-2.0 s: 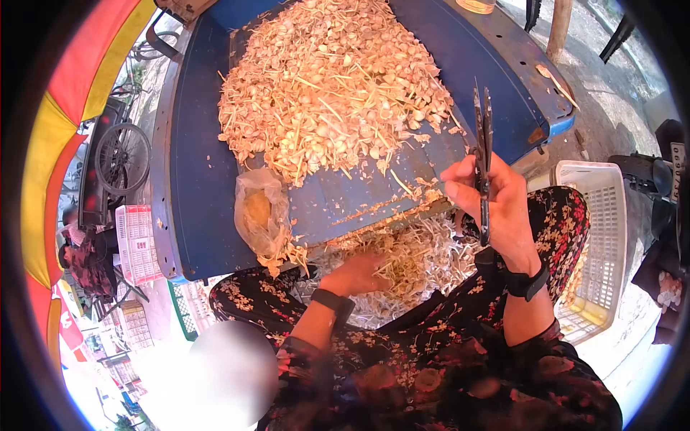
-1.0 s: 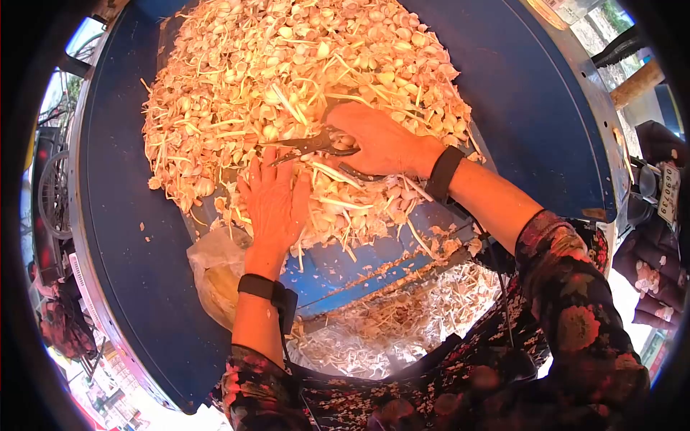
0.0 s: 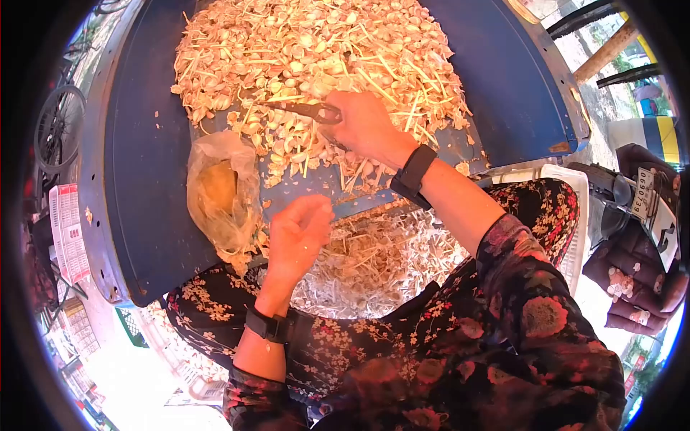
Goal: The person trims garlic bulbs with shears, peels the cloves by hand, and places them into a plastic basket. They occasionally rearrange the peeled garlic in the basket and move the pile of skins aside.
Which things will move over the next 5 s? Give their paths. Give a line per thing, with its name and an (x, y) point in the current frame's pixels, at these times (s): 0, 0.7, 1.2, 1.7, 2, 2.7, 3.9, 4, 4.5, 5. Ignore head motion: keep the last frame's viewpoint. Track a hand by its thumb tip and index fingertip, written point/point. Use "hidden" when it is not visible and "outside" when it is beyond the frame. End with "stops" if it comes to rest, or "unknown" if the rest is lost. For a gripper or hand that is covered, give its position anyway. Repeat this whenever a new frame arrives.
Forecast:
dark metal shears: (315, 111) (320, 85) (295, 77) (282, 201) (323, 140) (343, 191) (540, 216) (432, 212) (379, 221) (370, 208)
pale garlic clove: hidden hidden hidden hidden (271, 176) (279, 193) hidden hidden hidden hidden
pale garlic clove: hidden hidden hidden hidden hidden hidden (319, 178) (326, 185) (319, 196) (313, 193)
left hand: (327, 204)/(329, 204) (298, 185)/(291, 172) (290, 190)/(287, 176) (284, 182)/(295, 174) (267, 180)/(269, 166) (281, 200)/(279, 175) (311, 184)/(306, 172) (321, 194)/(314, 178) (314, 205)/(307, 191) (314, 203)/(301, 189)
right hand: (329, 127)/(337, 117) (302, 109)/(319, 107) (308, 86)/(317, 80) (299, 190)/(284, 176) (319, 178)/(349, 149) (328, 220)/(350, 203) (520, 250)/(527, 239) (424, 249)/(454, 223) (368, 244)/(403, 228) (358, 240)/(392, 218)

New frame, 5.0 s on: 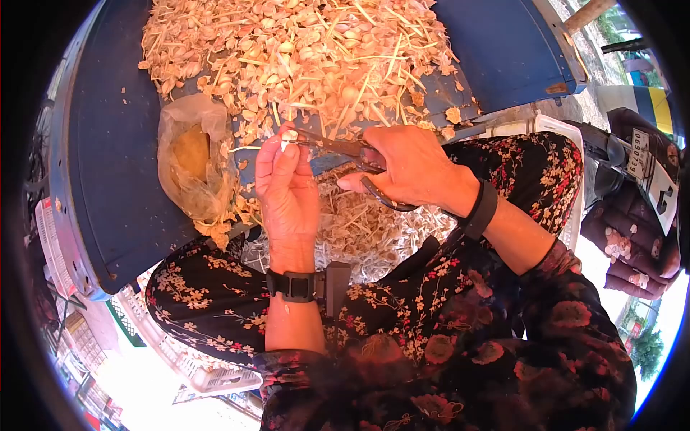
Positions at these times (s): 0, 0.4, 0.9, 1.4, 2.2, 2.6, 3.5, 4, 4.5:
dark metal shears: (356, 151) (361, 160) (229, 101) (222, 118) (236, 115) (285, 115) (240, 82) (235, 92) (287, 61)
pale garlic clove: (289, 138) (288, 146) (261, 183) (258, 184) hidden hidden (264, 188) (263, 177) (258, 184)
left hand: (291, 149)/(275, 135) (290, 156)/(276, 141) (242, 165)/(248, 153) (234, 164)/(242, 155) (226, 150)/(239, 152) (250, 160)/(264, 158) (240, 157)/(254, 149) (225, 160)/(246, 142) (237, 160)/(247, 158)
right hand: (345, 187)/(382, 161) (348, 186)/(382, 164) (249, 101)/(249, 93) (246, 112)/(239, 106) (246, 134)/(254, 120) (282, 165)/(292, 153) (256, 97)/(269, 87) (230, 123)/(230, 120) (294, 79)/(304, 72)

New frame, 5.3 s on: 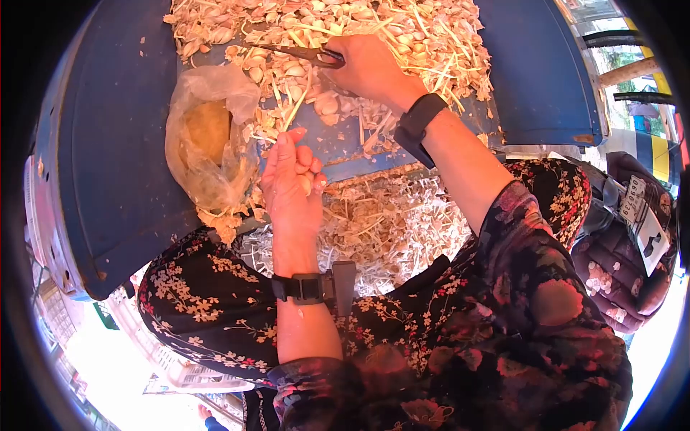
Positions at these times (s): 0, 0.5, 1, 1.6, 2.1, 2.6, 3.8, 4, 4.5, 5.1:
dark metal shears: (314, 55) (316, 34) (365, 120) (339, 86) (347, 129) (345, 139) (329, 113) (341, 118) (366, 146) (285, 80)
left hand: (277, 135)/(301, 133) (281, 130)/(299, 128) (311, 159)/(315, 143) (299, 140)/(312, 132) (275, 145)/(285, 131) (281, 146)/(289, 136) (316, 150)/(309, 135) (318, 154)/(317, 140) (302, 154)/(299, 142) (105, 357)/(93, 327)
right hand: (332, 68)/(338, 59) (322, 61)/(332, 50) (362, 147)/(382, 133) (322, 131)/(332, 117) (353, 167)/(380, 134) (354, 166)/(379, 135) (308, 134)/(324, 142) (317, 143)/(342, 149) (369, 177)/(405, 146) (312, 88)/(310, 82)

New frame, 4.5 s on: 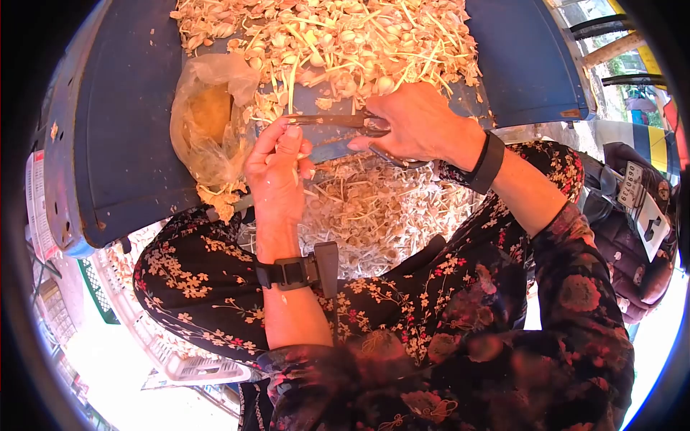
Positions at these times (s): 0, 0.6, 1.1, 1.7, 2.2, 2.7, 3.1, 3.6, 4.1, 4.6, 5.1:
dark metal shears: (356, 122) (280, 67) (339, 45) (317, 90) (282, 92) (328, 99) (386, 55) (359, 75) (353, 73) (400, 122) (435, 115)
pale garlic clove: hidden hidden hidden (300, 157) (287, 141) hidden hidden hidden hidden hidden hidden
long garlic stalk: hidden hidden hidden hidden hidden hidden hidden (349, 149) (346, 173) (376, 206) (432, 184)
left hand: (295, 128)/(293, 119) (95, 332)/(86, 302) (104, 325)/(98, 309) (297, 153)/(305, 151) (293, 146)/(302, 142) (297, 140)/(303, 148) (264, 118)/(246, 118) (329, 119)/(335, 116) (325, 132)/(341, 130) (315, 122)/(337, 116) (294, 104)/(294, 105)
right hand: (359, 151)/(394, 122) (306, 73)/(304, 68) (317, 83)/(323, 71) (305, 142)/(311, 128) (290, 113)/(300, 102) (315, 121)/(326, 117) (385, 76)/(402, 75) (333, 111)/(343, 102) (325, 112)/(338, 108) (371, 146)/(382, 149) (436, 130)/(444, 129)

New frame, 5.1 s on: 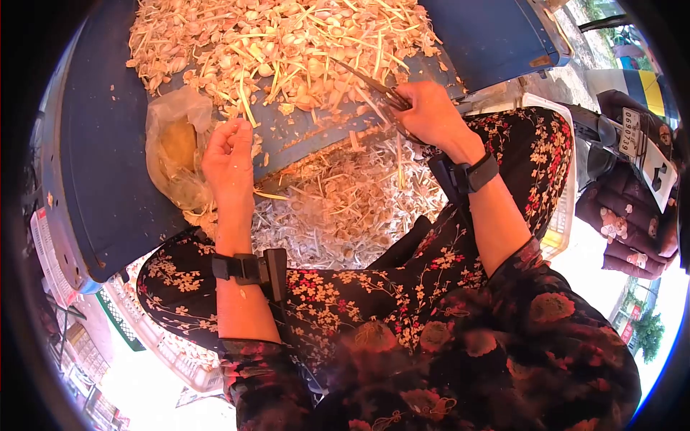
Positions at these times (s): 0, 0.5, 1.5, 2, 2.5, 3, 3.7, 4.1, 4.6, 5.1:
dark metal shears: (389, 96) (349, 74) (401, 74) (602, 168) (477, 108) (409, 127) (391, 40) (357, 47) (328, 79) (396, 71)
pale garlic clove: hidden hidden hidden hidden (357, 96) (337, 126) (316, 157) (319, 160) (319, 135) (306, 155)
left hand: (244, 122)/(247, 122) (285, 108)/(291, 126) (315, 111)/(333, 114) (350, 86)/(337, 83) (365, 103)/(359, 83) (345, 133)/(345, 112) (307, 121)/(321, 126) (312, 125)/(323, 122) (302, 114)/(315, 110) (265, 128)/(292, 120)
right hand: (393, 111)/(403, 108) (355, 92)/(364, 88) (377, 117)/(384, 99) (589, 168)/(591, 168) (484, 147)/(505, 118) (400, 151)/(429, 128) (401, 53)/(408, 49) (366, 59)/(371, 54) (312, 105)/(323, 103) (391, 90)/(392, 88)

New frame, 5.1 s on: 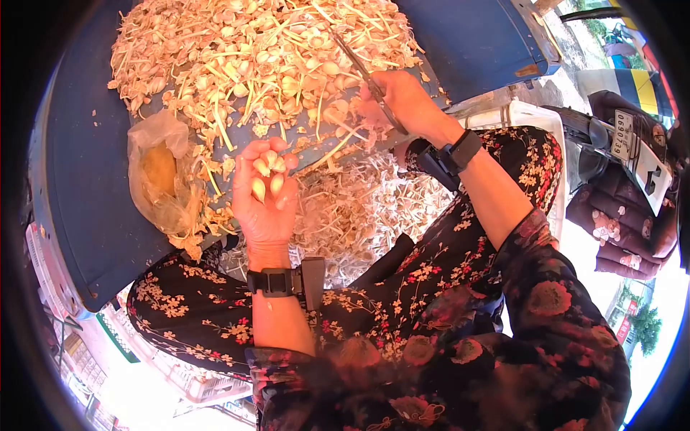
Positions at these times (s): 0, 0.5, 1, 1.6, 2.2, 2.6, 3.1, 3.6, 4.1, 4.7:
dark metal shears: (371, 86) (337, 88) (305, 110) (312, 127) (332, 140) (341, 120) (324, 89) (295, 104) (291, 113) (605, 147)
pale garlic clove: (276, 183) (313, 168) (284, 183) (258, 180) (254, 183) (254, 183) (297, 176) (284, 187) (283, 196) hidden
pale garlic clove: hidden (319, 125) (303, 152) (275, 150) (276, 149) (272, 152) (294, 164) (283, 151) hidden hidden
left hand: (235, 157)/(261, 147) (303, 137)/(308, 126) (311, 157)/(306, 147) (289, 152)/(277, 144) (290, 156)/(277, 144) (284, 158)/(277, 145) (279, 146)/(289, 138) (275, 157)/(280, 135) (275, 162)/(278, 152) (350, 133)/(344, 124)
right hand: (366, 107)/(367, 105) (323, 114)/(338, 110) (304, 133)/(316, 124) (318, 157)/(341, 129) (342, 166)/(365, 136) (338, 141)/(362, 125) (331, 105)/(339, 98) (314, 115)/(317, 103) (319, 116)/(315, 108) (590, 144)/(592, 140)

